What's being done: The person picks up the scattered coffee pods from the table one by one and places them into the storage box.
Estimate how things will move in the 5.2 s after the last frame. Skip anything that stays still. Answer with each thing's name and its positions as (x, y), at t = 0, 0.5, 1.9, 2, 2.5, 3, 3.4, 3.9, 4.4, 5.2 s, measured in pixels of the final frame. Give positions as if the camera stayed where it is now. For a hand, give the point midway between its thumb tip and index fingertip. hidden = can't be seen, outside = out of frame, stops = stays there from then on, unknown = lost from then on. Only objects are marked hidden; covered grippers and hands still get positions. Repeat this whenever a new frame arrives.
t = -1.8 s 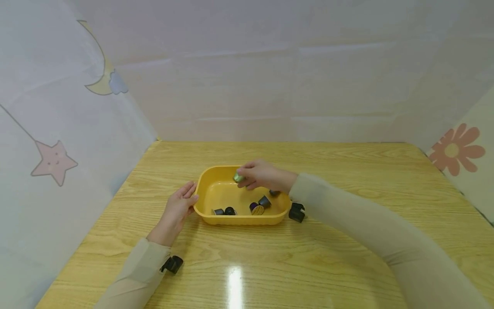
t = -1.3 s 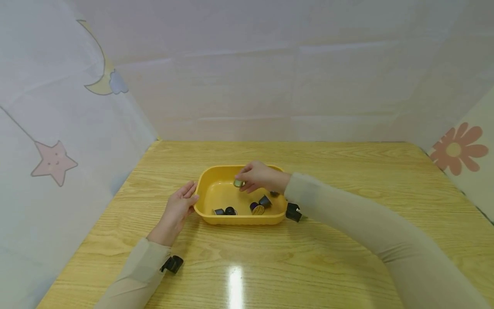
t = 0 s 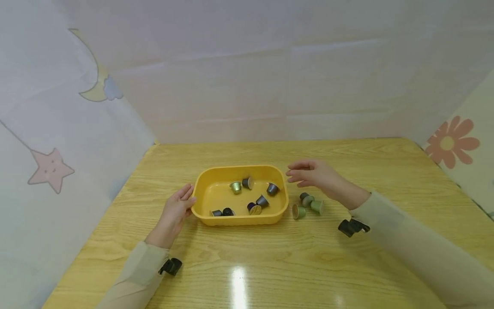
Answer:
light green coffee pod: (316, 207) (316, 207) (316, 207) (316, 205) (316, 206) (319, 200) (318, 194) (311, 188) (297, 180) (278, 173)
right hand: (294, 171) (310, 175) (319, 204) (320, 205) (322, 208) (323, 199) (322, 194) (316, 188) (301, 180) (282, 172)

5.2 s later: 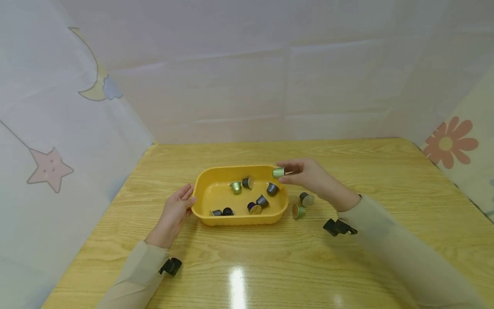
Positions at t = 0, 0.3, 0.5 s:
light green coffee pod: (279, 173) (270, 171) (264, 170)
right hand: (282, 172) (274, 171) (268, 170)

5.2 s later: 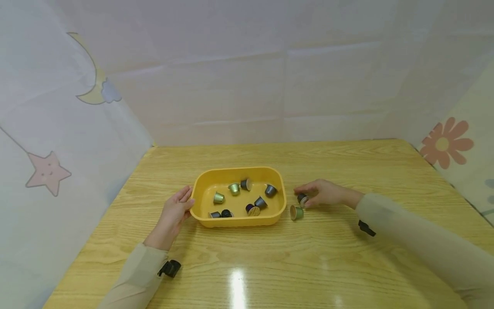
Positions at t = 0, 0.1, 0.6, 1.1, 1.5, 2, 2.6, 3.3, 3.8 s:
dark coffee pod with silver lid: (303, 199) (303, 199) (305, 198) (307, 193) (307, 189) (300, 184) (285, 180) (272, 182) (265, 181)
right hand: (304, 199) (303, 199) (305, 198) (307, 193) (307, 190) (299, 184) (286, 180) (272, 180) (266, 179)

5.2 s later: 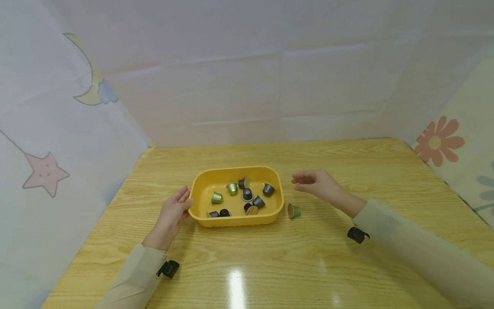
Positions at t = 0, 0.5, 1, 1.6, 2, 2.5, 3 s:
green coffee pod with copper lid: (293, 211) (293, 211) (293, 211) (295, 211) (297, 208) (295, 197) (281, 187)
right hand: (299, 182) (296, 202) (295, 210) (295, 212) (298, 208) (297, 198) (282, 188)

